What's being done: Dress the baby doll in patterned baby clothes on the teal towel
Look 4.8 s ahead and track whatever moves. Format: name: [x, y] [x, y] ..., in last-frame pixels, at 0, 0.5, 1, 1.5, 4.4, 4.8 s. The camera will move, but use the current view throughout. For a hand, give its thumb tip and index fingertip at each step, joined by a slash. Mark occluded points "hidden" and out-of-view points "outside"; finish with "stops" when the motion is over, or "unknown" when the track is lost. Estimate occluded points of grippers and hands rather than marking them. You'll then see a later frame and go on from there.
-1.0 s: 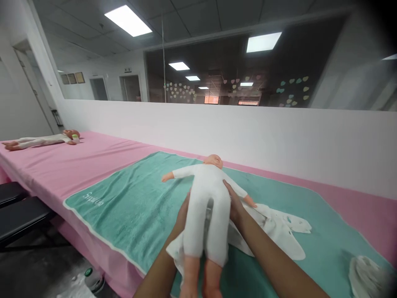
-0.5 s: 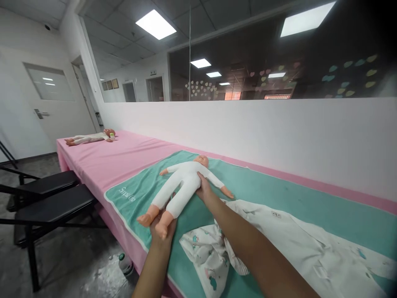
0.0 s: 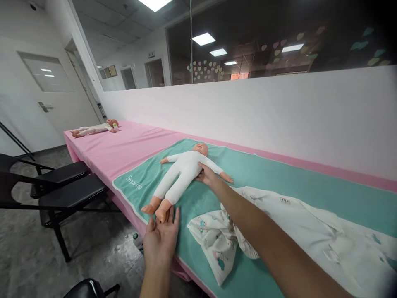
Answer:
baby doll with white cloth body: [209, 173] [193, 167] stops
white baby garment with teal prints: [292, 228] [301, 236] [320, 242] [360, 289] hidden hidden
left hand: [154, 215]/[161, 203] [230, 242]/[225, 232] [269, 213]/[258, 194] outside/[298, 245] unknown

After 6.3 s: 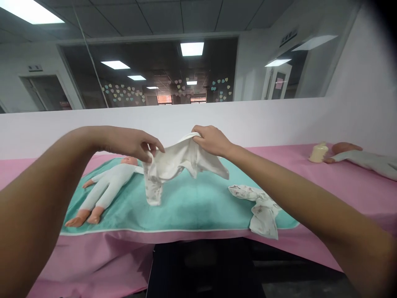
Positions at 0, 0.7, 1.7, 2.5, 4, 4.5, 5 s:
baby doll with white cloth body: [117, 175] [117, 175] [117, 175] [117, 175] [118, 172] [146, 160] [192, 171]
white patterned baby shirt: [180, 159] [191, 156] [187, 174] [191, 185] [198, 184] stops
left hand: [145, 121]/[147, 129] [172, 135]/[175, 136] [160, 159]/[162, 159] [166, 173]/[162, 175] [114, 166]/[115, 175] [142, 159]/[143, 161] [190, 177]/[188, 174]
right hand: [197, 136]/[194, 137] [211, 132]/[207, 136] [209, 153]/[212, 155] [209, 165]/[210, 170] [125, 171]/[129, 168] [158, 159]/[155, 159] [202, 171]/[199, 174]

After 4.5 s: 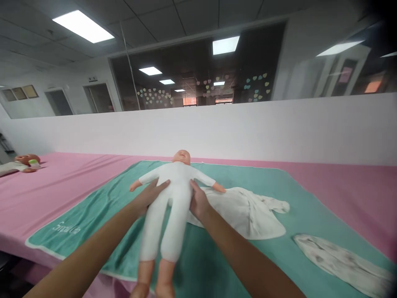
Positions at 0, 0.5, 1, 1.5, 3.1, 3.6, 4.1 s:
baby doll with white cloth body: [175, 182] [241, 211] [234, 211] [236, 211] hidden [242, 205] [235, 205]
white patterned baby shirt: [242, 212] [242, 212] [202, 215] [207, 212] [202, 208] [201, 199] [205, 197]
left hand: [171, 181]/[171, 180] [237, 217]/[229, 205] [198, 193]/[195, 191] [189, 189]/[189, 192] [213, 189]/[213, 195] [217, 177]/[219, 182] [230, 187]/[227, 186]
right hand: [191, 180]/[185, 177] [255, 206]/[245, 207] [221, 199]/[222, 197] [207, 197]/[209, 194] unknown

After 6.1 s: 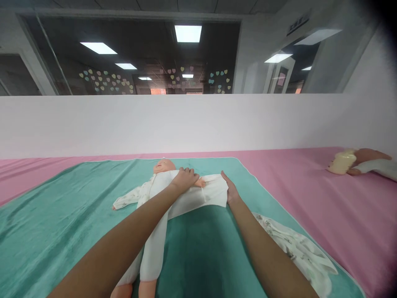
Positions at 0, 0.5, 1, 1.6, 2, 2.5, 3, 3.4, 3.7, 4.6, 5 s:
baby doll with white cloth body: [159, 189] [158, 196] [156, 204] [156, 204] [158, 204] [173, 195] [171, 206] stops
white patterned baby shirt: [195, 197] [185, 201] [167, 199] [163, 206] [158, 209] [172, 196] [167, 216] stops
white patterned baby pants: [298, 250] [298, 250] [298, 250] [298, 250] [298, 250] [298, 250] [298, 250] [303, 288] [310, 296] hidden hidden
right hand: [220, 171]/[213, 180] [193, 189]/[188, 177] [154, 208]/[149, 187] [158, 249]/[150, 242] [179, 206]/[184, 197] [188, 197]/[196, 185] [234, 242]/[230, 228] [263, 246]/[255, 233] [272, 259]/[263, 248] unknown

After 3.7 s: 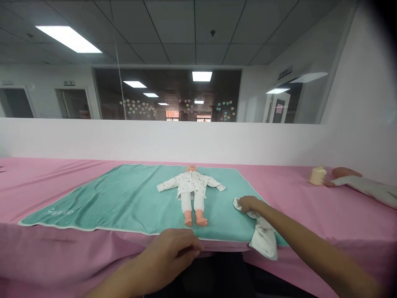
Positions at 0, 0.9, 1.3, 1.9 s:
white patterned baby pants: [262, 228] [232, 288] [212, 259] [196, 276]
left hand: [195, 252]/[202, 264] [190, 297]/[182, 266] [226, 240]/[224, 227] outside
right hand: [245, 211]/[241, 208] [306, 242]/[263, 224] [209, 200]/[217, 200] [243, 222]/[235, 229]

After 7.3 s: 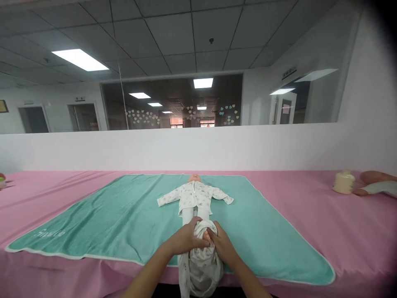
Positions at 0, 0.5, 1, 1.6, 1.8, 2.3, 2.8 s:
white patterned baby pants: [203, 261] [198, 246] [198, 235] [197, 219] stops
left hand: [206, 242]/[203, 220] [198, 213]/[199, 204] [197, 208]/[201, 208] [187, 193]/[188, 193] [182, 194]/[182, 189] [191, 202]/[193, 192] [190, 201]/[193, 196]
right hand: [208, 227]/[207, 230] [207, 224]/[205, 210] [216, 220]/[207, 210] [217, 218]/[208, 214] [216, 213]/[211, 211] [204, 195]/[201, 196] [200, 198]/[197, 196]

